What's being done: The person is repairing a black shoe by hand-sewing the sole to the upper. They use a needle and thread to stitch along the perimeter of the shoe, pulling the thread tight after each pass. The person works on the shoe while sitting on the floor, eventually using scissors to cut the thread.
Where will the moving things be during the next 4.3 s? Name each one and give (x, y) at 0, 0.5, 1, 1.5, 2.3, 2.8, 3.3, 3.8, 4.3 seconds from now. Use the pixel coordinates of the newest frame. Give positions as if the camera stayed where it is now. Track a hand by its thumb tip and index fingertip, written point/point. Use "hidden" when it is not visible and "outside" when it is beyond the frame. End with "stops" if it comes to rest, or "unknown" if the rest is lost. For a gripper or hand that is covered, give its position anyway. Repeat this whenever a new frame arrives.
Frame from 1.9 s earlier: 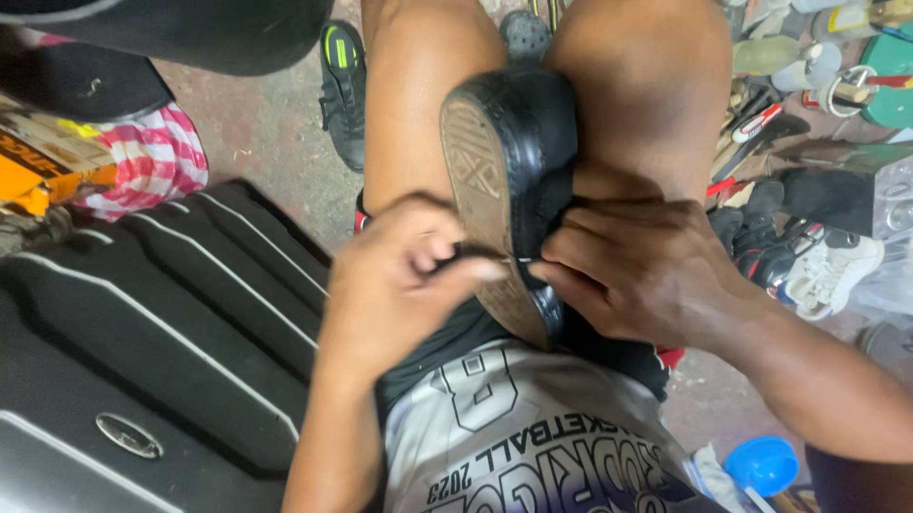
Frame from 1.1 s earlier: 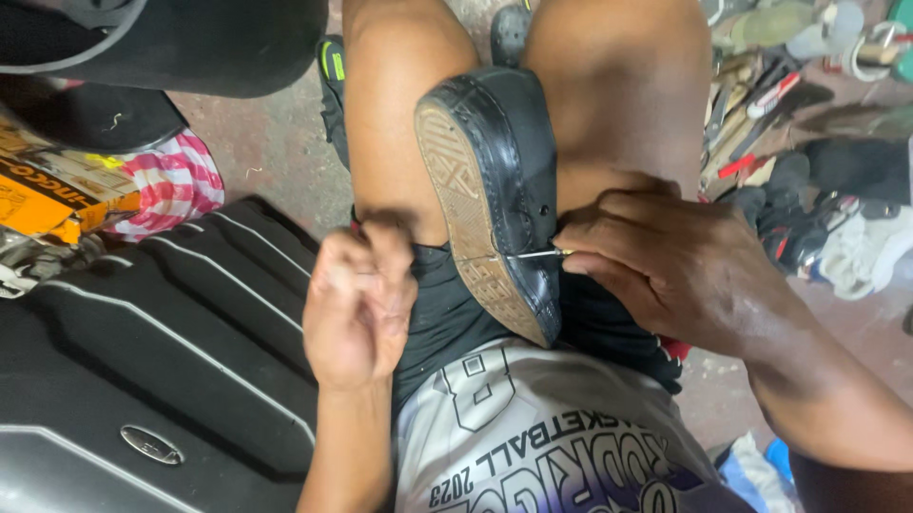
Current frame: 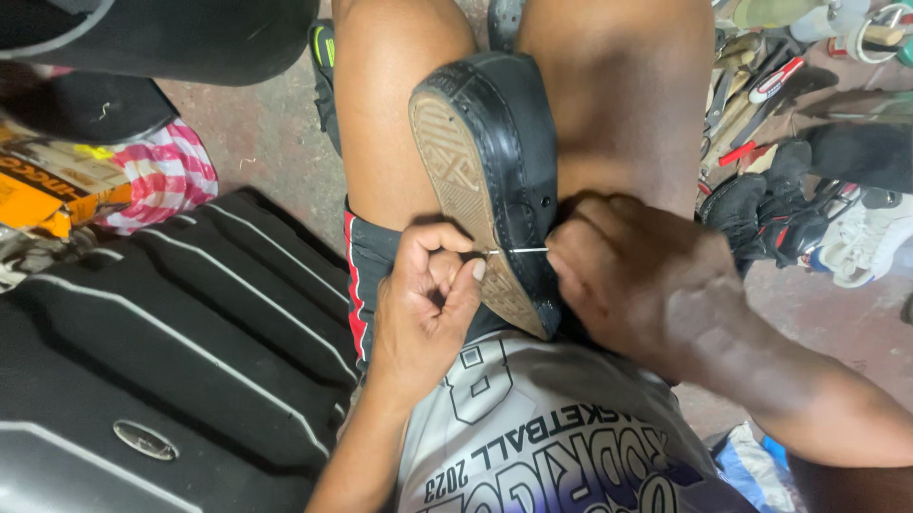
black shoe with tan sole: (491, 190) (493, 190) (497, 182) (497, 175) (482, 199) (487, 200) (483, 163) (456, 227) (445, 211)
sewing awl needle: (534, 251) (556, 247) (675, 225) (631, 274) (539, 246) (651, 315) hidden hidden hidden
black thread: (482, 254) (536, 245) (597, 235) (595, 272) (484, 284) hidden hidden hidden hidden
left hand: (480, 263)/(461, 246) (490, 266)/(466, 248) (533, 283)/(470, 231) (555, 298)/(539, 255) (458, 320)/(444, 291) (504, 287)/(509, 239) (545, 309)/(517, 199) (475, 284)/(429, 233) (502, 300)/(469, 221)
right hand: (553, 255)/(568, 251) (529, 267)/(605, 243) (625, 242)/(702, 223) (588, 291)/(670, 265) (544, 253)/(544, 244) (618, 344)/(619, 341) (538, 284)/(516, 263) (571, 318)/(564, 294) (583, 325)/(573, 305)

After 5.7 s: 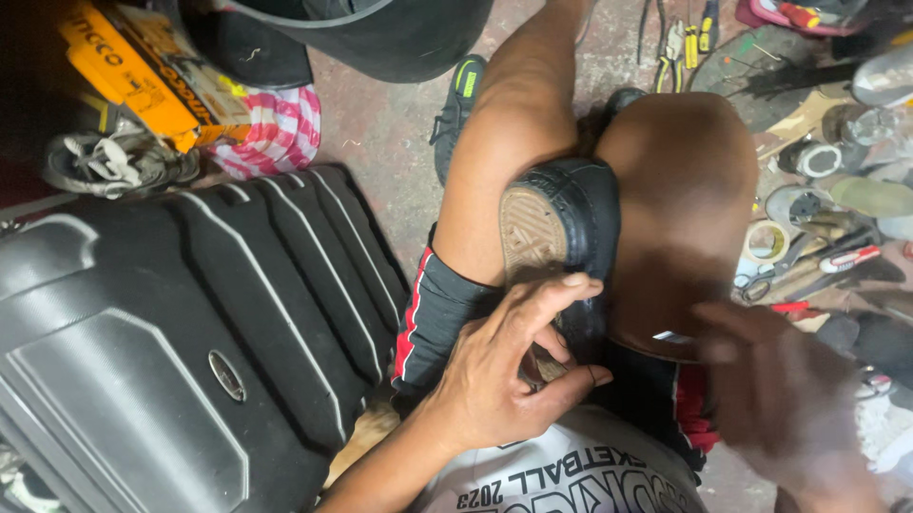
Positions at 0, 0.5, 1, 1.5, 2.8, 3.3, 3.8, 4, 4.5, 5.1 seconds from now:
black shoe with tan sole: (562, 256) (558, 271) (556, 259) (546, 257) (532, 263) (532, 267) (531, 260) (534, 260) (536, 261) (561, 259)
sewing awl needle: (676, 339) (651, 371) (610, 344) (605, 340) (663, 358) (625, 366) (708, 373) (689, 351) (666, 325) (662, 340)
black thread: (635, 346) (537, 309) (527, 313) (515, 302) (618, 286) hidden hidden hidden hidden (478, 244)
left hand: (596, 385)/(582, 281) (509, 341)/(511, 283) (506, 323)/(494, 309) (484, 321)/(480, 299) (533, 333)/(505, 327) (498, 297)/(468, 335) (547, 337)/(521, 313) (558, 333)/(500, 324) (562, 331)/(477, 331) (388, 191)/(357, 176)
right hand: (714, 333)/(712, 309) (639, 390)/(629, 329) (553, 354)/(588, 301) (550, 344)/(582, 296) (645, 366)/(654, 317) (611, 360)/(628, 357) (683, 377)/(671, 387) (684, 350)/(663, 366) (626, 338)/(634, 353) (621, 335)/(628, 348)

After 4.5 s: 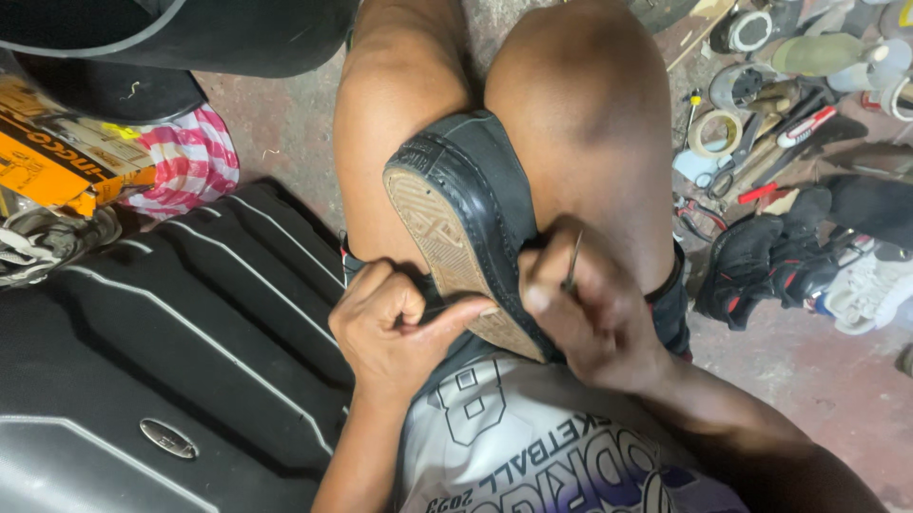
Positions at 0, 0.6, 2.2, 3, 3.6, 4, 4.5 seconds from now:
black shoe with tan sole: (468, 232) (490, 223) (481, 219) (481, 219) (481, 219) (510, 211) (525, 208)
large metal scissors: (739, 152) (739, 152) (739, 152) (739, 152) (739, 152) (743, 150) (730, 183)
black thread: hidden (399, 237) (656, 240) (682, 199) (703, 164) (712, 168) (689, 187)
left hand: (489, 300)/(400, 327) (287, 207)/(250, 202) (310, 188)/(301, 160) (537, 286)/(537, 274) (548, 267)/(536, 254) (573, 273)/(527, 266) (555, 281)/(494, 275)
right hand: (535, 294)/(552, 306) (536, 290)/(547, 301) (882, 197)/(831, 213) (697, 190)/(711, 179) (711, 155)/(732, 162) (716, 152)/(709, 164) (741, 197)/(733, 212)

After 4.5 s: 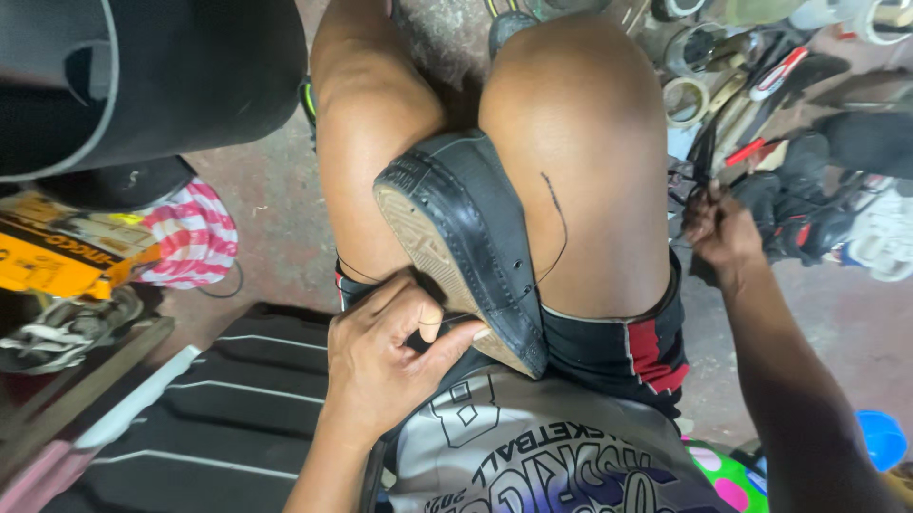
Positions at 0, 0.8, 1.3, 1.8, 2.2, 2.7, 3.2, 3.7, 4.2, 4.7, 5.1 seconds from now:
black shoe with tan sole: (465, 249) (463, 261) (456, 264) (443, 279) (452, 288) (445, 290) (434, 249) (436, 238) (441, 234) (455, 236) (466, 218)
large metal scissors: (703, 164) (580, 397) (566, 406) (592, 390) (690, 282) (642, 198) (531, 148) (545, 152) (572, 148) (574, 173) (574, 175)
black thread: (562, 235) (339, 302) (338, 303) (543, 261) (543, 261) (543, 261) hidden hidden hidden hidden hidden
left hand: (481, 328)/(416, 335) (459, 355)/(399, 355) (459, 355)/(398, 360) (408, 338)/(384, 347) (432, 298)/(340, 219) (442, 289)/(358, 175) (407, 212)/(309, 75) (406, 217)/(305, 91) (411, 214)/(310, 86) (440, 228)/(338, 111) (373, 236)/(311, 158)
right hand: (712, 179)/(707, 195) (641, 499)/(638, 484) (601, 488)/(615, 501) (617, 480)/(625, 473) (676, 429)/(632, 372) (576, 359)/(588, 268) (529, 282)/(521, 237) (535, 272)/(533, 252) (550, 295)/(547, 286) (550, 315)/(546, 297) (558, 310)/(559, 300)

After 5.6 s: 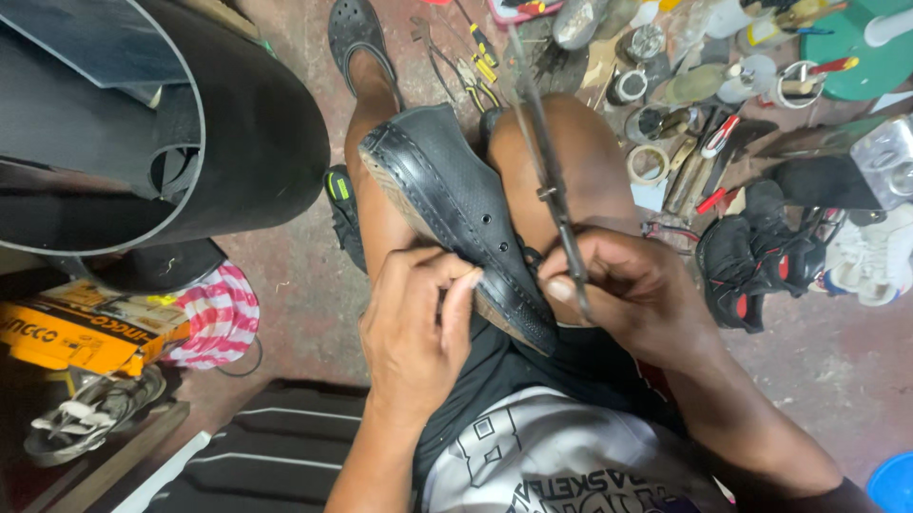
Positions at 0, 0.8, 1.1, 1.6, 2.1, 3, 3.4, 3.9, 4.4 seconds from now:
black shoe with tan sole: (456, 224) (444, 208) (444, 209) (450, 218) (451, 227) (418, 207) (416, 207) (450, 212) (471, 202)
large metal scissors: (551, 191) (562, 338) (557, 334) (558, 336) (670, 206) (682, 204) (650, 126) (676, 55) (643, 31)
black thread: hidden (442, 264) (434, 261) (435, 265) (425, 282) (404, 318) stops
left hand: (470, 273)/(461, 268) (421, 284)/(404, 277) (426, 292)/(413, 291) (430, 314)/(409, 326) (437, 203)/(356, 130) (291, 241)/(253, 212) (331, 278)/(229, 229) (403, 337)/(328, 270) (437, 302)/(429, 283)
right hand: (557, 293)/(552, 283) (667, 377)/(655, 400) (666, 355)/(646, 391) (662, 377)/(658, 399) (729, 300)/(654, 292) (580, 287)/(582, 239) (577, 191)/(592, 163) (593, 119)/(585, 112) (527, 133)/(576, 94)

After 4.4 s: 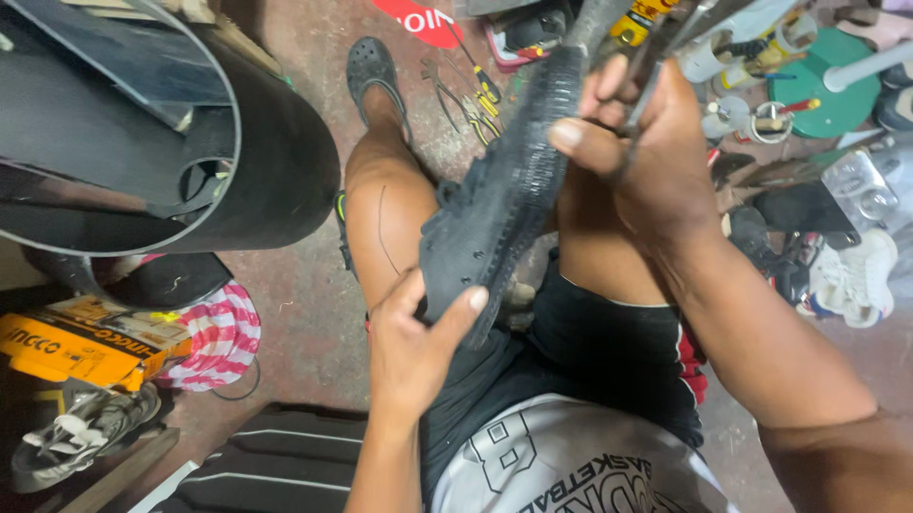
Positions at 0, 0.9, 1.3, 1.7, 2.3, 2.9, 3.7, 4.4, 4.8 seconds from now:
black shoe with tan sole: (502, 200) (475, 88) (497, 80) (530, 103) (376, 125) (458, 93) (494, 112) (497, 134) (512, 129)
left hand: (471, 293)/(461, 276) (459, 175)/(457, 146) (472, 182)/(467, 147) (471, 177)/(475, 143) (402, 198)/(427, 169) (417, 172)/(452, 130) (484, 167)/(478, 129) (475, 164)/(481, 137) (475, 164)/(484, 138)
right hand: (560, 133)/(605, 98) (666, 271)/(676, 276) (639, 272)/(647, 277) (620, 259)/(626, 263) (610, 253)/(615, 258) (720, 186)/(719, 190) (554, 238)/(563, 223) (553, 238)/(560, 226) (562, 239)/(569, 229)

